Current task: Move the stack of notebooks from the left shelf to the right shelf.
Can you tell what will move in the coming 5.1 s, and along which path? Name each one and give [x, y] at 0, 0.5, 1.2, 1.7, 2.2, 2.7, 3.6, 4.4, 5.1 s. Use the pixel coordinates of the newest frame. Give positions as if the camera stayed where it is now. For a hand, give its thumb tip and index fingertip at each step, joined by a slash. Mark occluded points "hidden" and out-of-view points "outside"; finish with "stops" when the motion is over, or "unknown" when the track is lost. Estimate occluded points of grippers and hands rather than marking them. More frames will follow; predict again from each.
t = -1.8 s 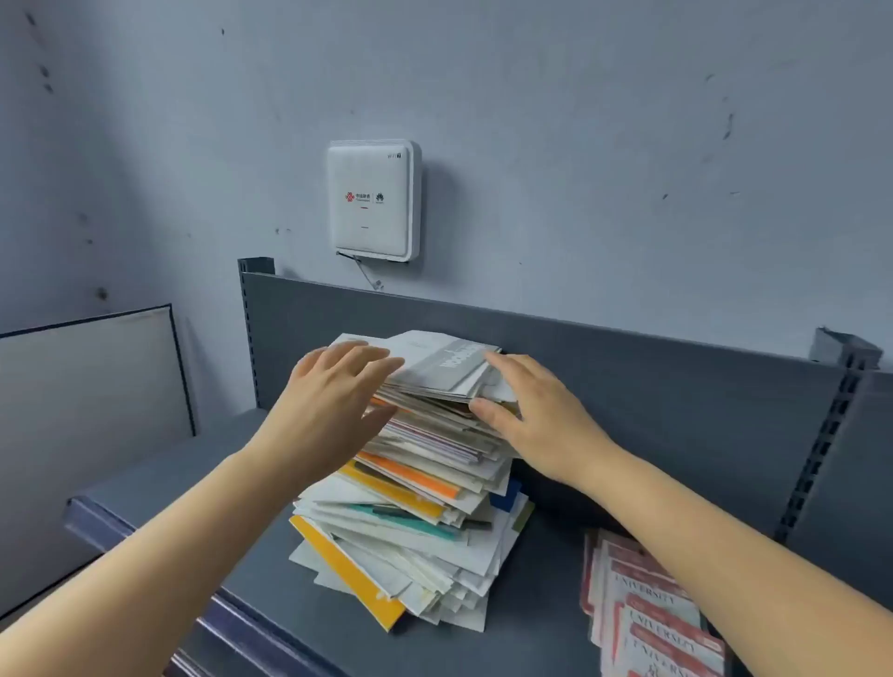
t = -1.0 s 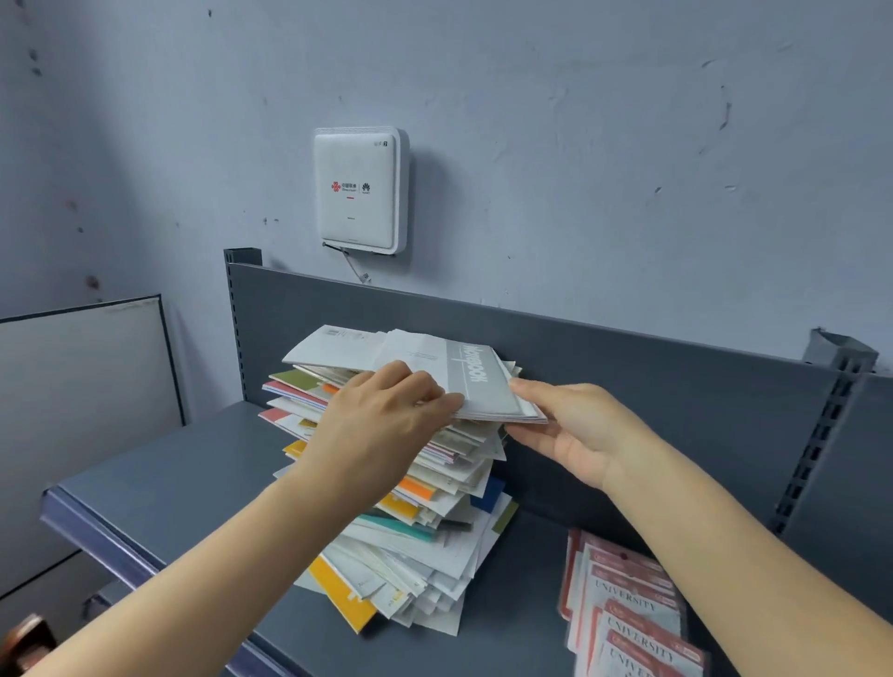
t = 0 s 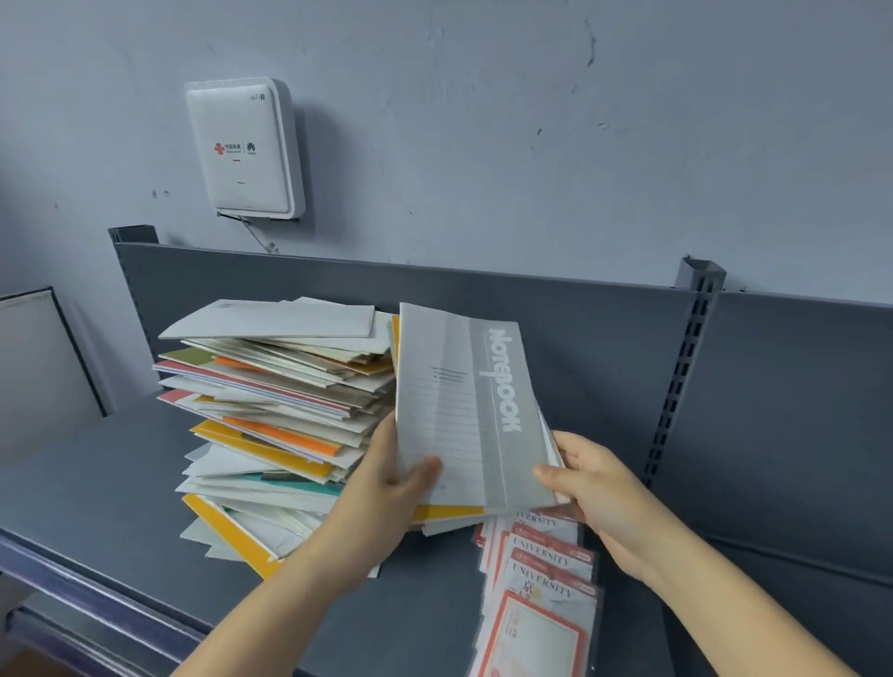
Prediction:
bunch of gray-and-white notebooks: [467, 415] [587, 506] outside outside outside outside outside hidden hidden
left hand: [438, 454]/[434, 406] [546, 565]/[556, 457] outside/[776, 657] outside outside outside outside outside [184, 561]/[184, 496]
right hand: [526, 460]/[513, 439] [629, 527]/[621, 486] outside outside outside outside outside outside/[695, 637] [402, 420]/[388, 370]

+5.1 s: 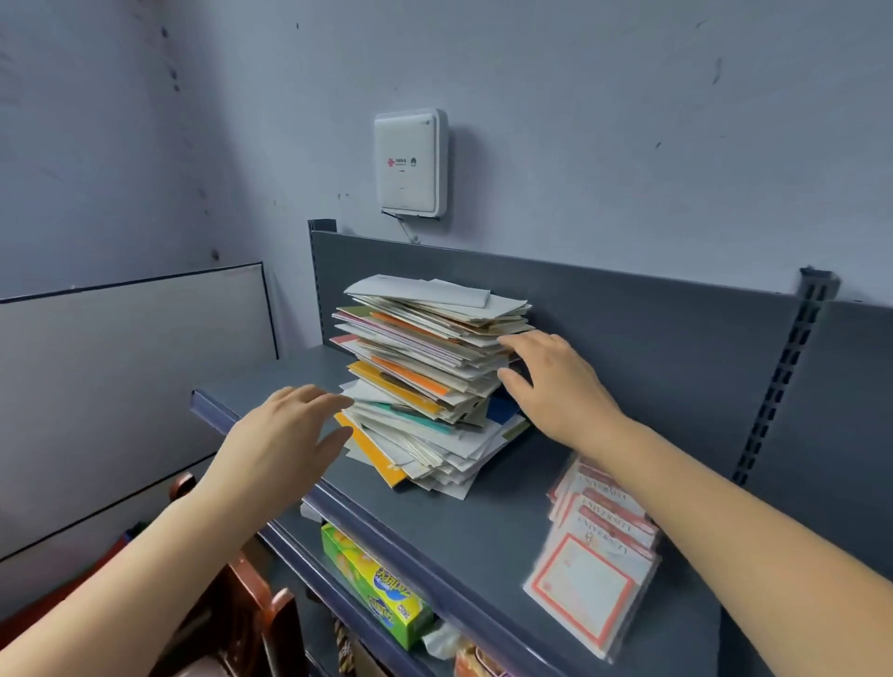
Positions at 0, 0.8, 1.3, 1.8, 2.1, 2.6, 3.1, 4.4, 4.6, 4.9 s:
bunch of yellow-and-white notebooks: [421, 292] [410, 281] [421, 289] [396, 277] [377, 306] [354, 327] [341, 363] outside outside outside
left hand: [356, 416]/[358, 382] [374, 330]/[372, 320] [391, 315]/[396, 313] [386, 285]/[402, 307] [371, 331]/[379, 328] [312, 311]/[341, 326] [306, 388]/[311, 362] outside outside outside
right hand: [501, 359]/[496, 325] [445, 291]/[460, 304] [448, 340]/[442, 306] [427, 290]/[418, 291] [361, 370]/[364, 333] [417, 344]/[397, 330] [417, 361]/[392, 346] outside outside outside

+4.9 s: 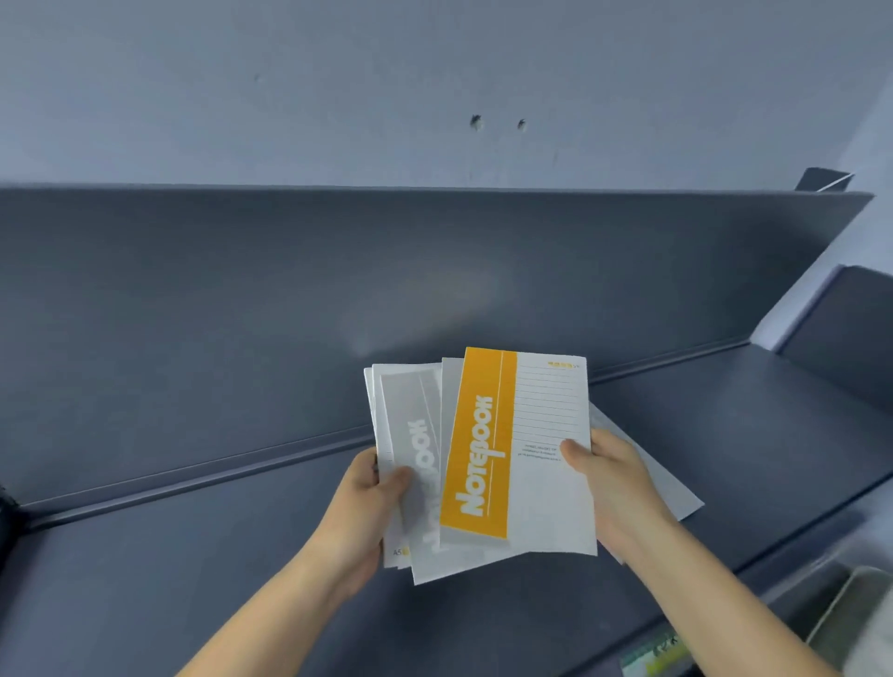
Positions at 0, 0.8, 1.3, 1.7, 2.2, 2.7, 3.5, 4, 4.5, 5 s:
bunch of yellow-and-white notebooks: [509, 454] [704, 410] [720, 412] [757, 443] [684, 413] [646, 471] [660, 498] hidden hidden hidden
left hand: [405, 472]/[425, 457] [558, 461]/[583, 460] [562, 468]/[534, 438] [667, 384]/[633, 366] [578, 423]/[595, 427] [586, 483]/[569, 460] [206, 676]/[193, 620] unknown
right hand: [561, 442]/[548, 434] [698, 404]/[687, 387] [703, 401]/[689, 388] [670, 405]/[651, 380] [657, 413]/[638, 401] [640, 461]/[632, 442] [438, 524]/[418, 479] unknown

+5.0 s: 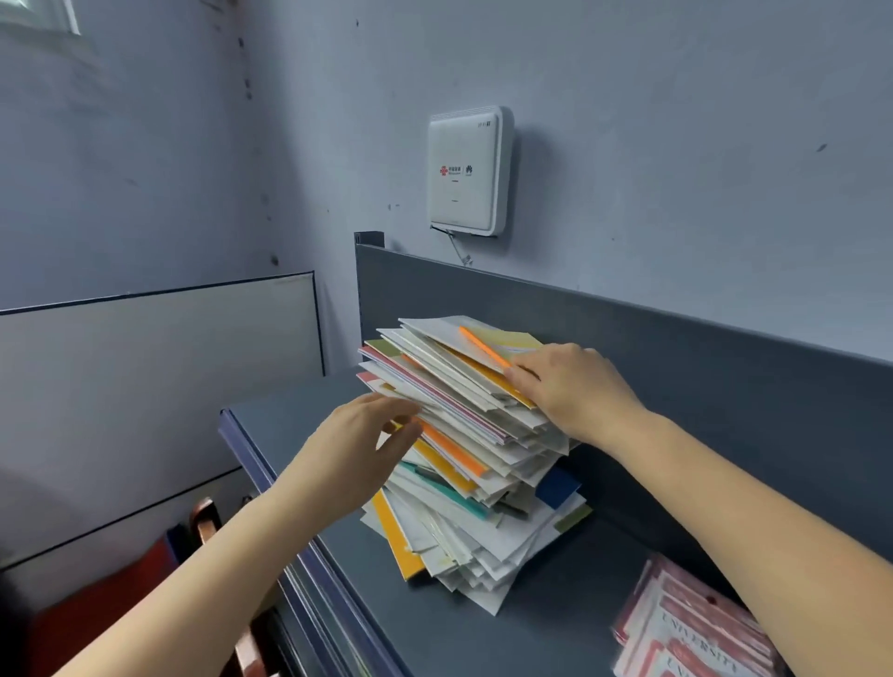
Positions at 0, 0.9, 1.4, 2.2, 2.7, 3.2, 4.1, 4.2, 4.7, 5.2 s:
small yellow Gambit notebook with orange spine: [500, 346] [376, 391] [384, 392] [336, 392] [303, 401] [295, 404] hidden hidden hidden hidden
single gray-and-white notebook: [440, 329] [465, 319] [473, 333] [398, 387] [381, 411] [378, 418] [325, 621] [306, 672] outside hidden
small green Gambit notebook: hidden hidden [459, 352] [459, 352] [459, 352] [454, 358] [250, 547] [222, 593] outside hidden
single yellow-and-white notebook: hidden [386, 364] [386, 364] [386, 364] [386, 364] [370, 329] [316, 509] [294, 550] outside hidden
left hand: [422, 417]/[427, 398] [344, 398]/[342, 375] [355, 399]/[349, 375] [366, 389]/[377, 387] [334, 412]/[345, 399] [329, 420]/[339, 404] [290, 511]/[300, 491] [275, 560]/[284, 528] outside outside
right hand: [506, 360]/[527, 392] [521, 323]/[526, 352] [514, 352]/[526, 369] [427, 449]/[418, 436] [491, 381]/[508, 371] [521, 392]/[522, 384] [359, 600]/[334, 568] outside/[315, 600] outside unknown

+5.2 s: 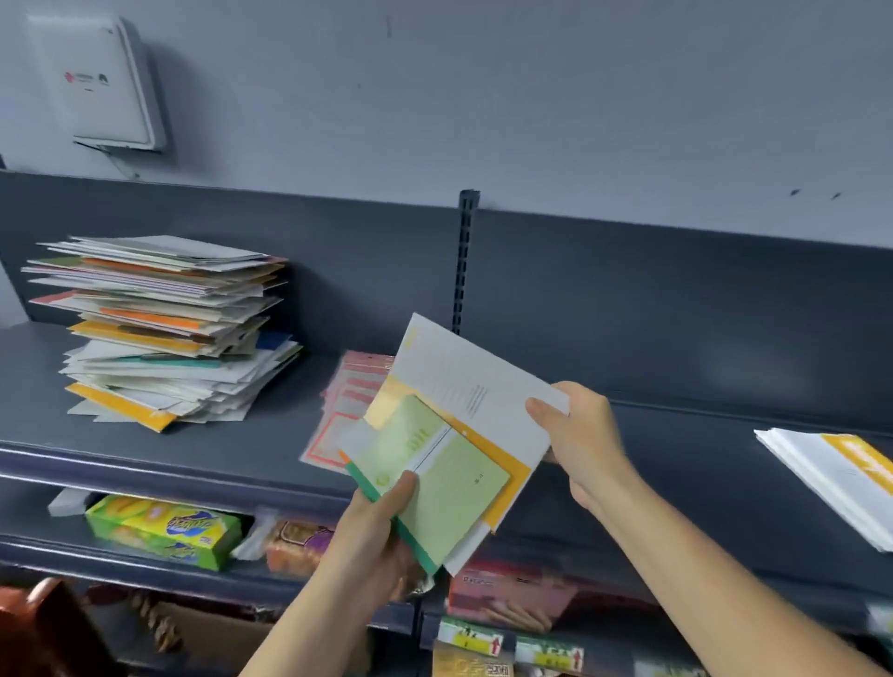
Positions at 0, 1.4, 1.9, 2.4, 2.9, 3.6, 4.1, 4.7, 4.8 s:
small yellow Gambit notebook with orange spine: hidden [726, 388] [742, 397] [891, 459] [844, 447] outside outside hidden hidden
single gray-and-white notebook: [465, 553] [822, 436] [845, 416] outside [880, 493] [856, 492] stops
small green Gambit notebook: [427, 479] [842, 427] [869, 427] outside outside outside outside hidden hidden
single yellow-and-white notebook: [467, 405] outside outside outside outside outside outside hidden hidden
left hand: [416, 477]/[420, 462] [772, 435]/[764, 423] [778, 433]/[770, 424] [835, 443]/[821, 436] [795, 425]/[773, 420] outside outside/[884, 479] [586, 506]/[587, 489] [496, 531]/[495, 498]
right hand: [531, 405]/[525, 407] [872, 452]/[870, 454] outside outside outside outside outside [732, 442]/[701, 406] [658, 444]/[629, 409]

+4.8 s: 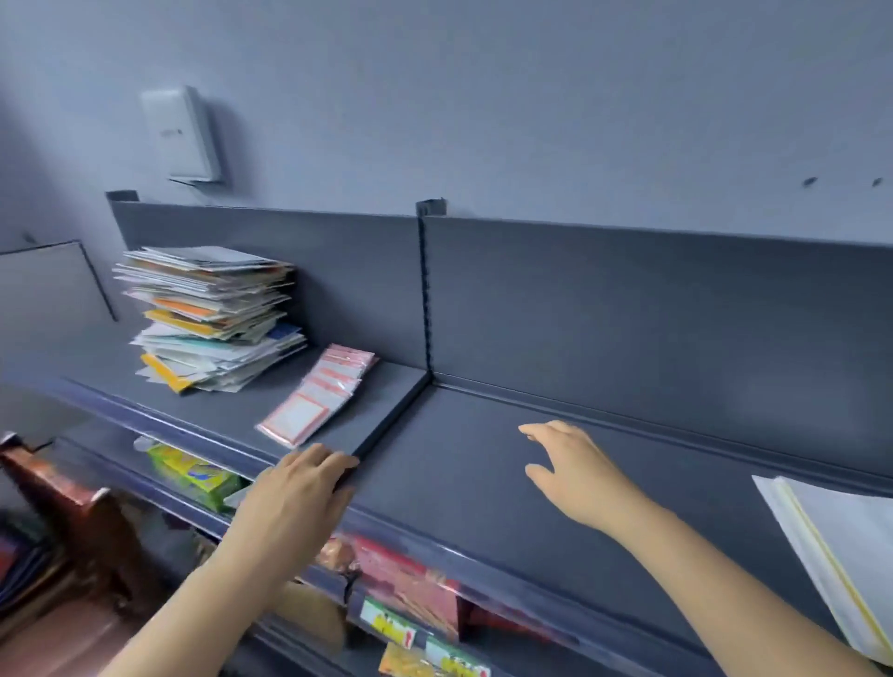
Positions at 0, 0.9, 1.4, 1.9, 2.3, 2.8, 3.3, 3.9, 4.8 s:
bunch of gray, white and red notebooks: [207, 258] [207, 258] [190, 248] [153, 266] [84, 286] [77, 315] [74, 318] [39, 354] [393, 490]
white notebook with barcode: hidden hidden hidden [184, 242] [184, 242] [176, 252] [138, 246] [53, 334] [475, 461]
left hand: [340, 506]/[347, 476] [89, 379]/[96, 358] [141, 310]/[143, 297] [121, 267]/[143, 277] [49, 297]/[54, 281] [44, 320]/[46, 304] [45, 322]/[42, 304] [40, 355]/[44, 341] [391, 473]/[398, 446]
right hand: [529, 454]/[517, 416] [200, 288]/[211, 253] [204, 258]/[200, 253] [152, 314]/[127, 292] [149, 292]/[173, 244] [191, 265]/[205, 264] [160, 246]/[180, 261] [43, 350]/[74, 327] [527, 457]/[537, 462]

